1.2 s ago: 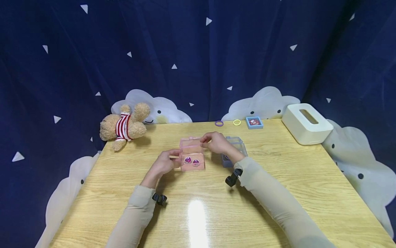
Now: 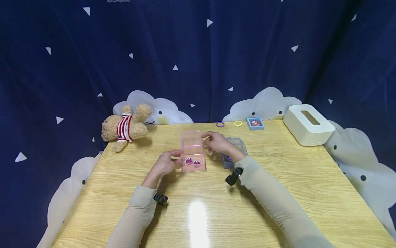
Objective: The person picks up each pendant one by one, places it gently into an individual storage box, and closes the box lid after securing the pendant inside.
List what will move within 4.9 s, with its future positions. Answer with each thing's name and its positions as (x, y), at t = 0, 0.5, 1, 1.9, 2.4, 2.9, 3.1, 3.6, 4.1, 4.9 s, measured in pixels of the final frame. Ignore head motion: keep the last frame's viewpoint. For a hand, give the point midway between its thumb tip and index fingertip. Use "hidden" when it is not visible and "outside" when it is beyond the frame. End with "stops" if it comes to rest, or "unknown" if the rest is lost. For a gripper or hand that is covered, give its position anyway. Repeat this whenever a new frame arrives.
left hand: (185, 156) (185, 156) (185, 157) (185, 157) (184, 159) (183, 156) (183, 155) (183, 156) (184, 151) (214, 151)
right hand: (204, 139) (205, 137) (205, 136) (204, 142) (203, 147) (203, 148) (204, 149) (204, 149) (212, 140) (235, 135)

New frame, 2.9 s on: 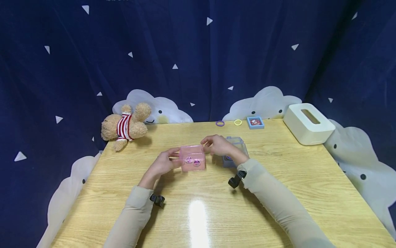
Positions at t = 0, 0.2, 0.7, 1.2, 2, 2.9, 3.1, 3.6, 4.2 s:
left hand: (183, 155) (183, 155) (183, 155) (184, 150) (213, 150) (227, 156) stops
right hand: (203, 147) (204, 148) (204, 148) (212, 139) (235, 134) (244, 138) stops

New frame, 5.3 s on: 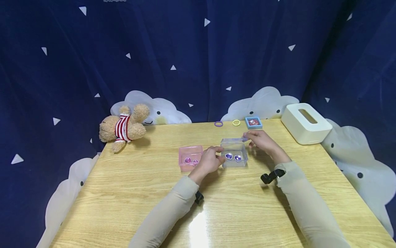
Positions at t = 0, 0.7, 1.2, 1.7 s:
right hand: (245, 136) (245, 143) stops

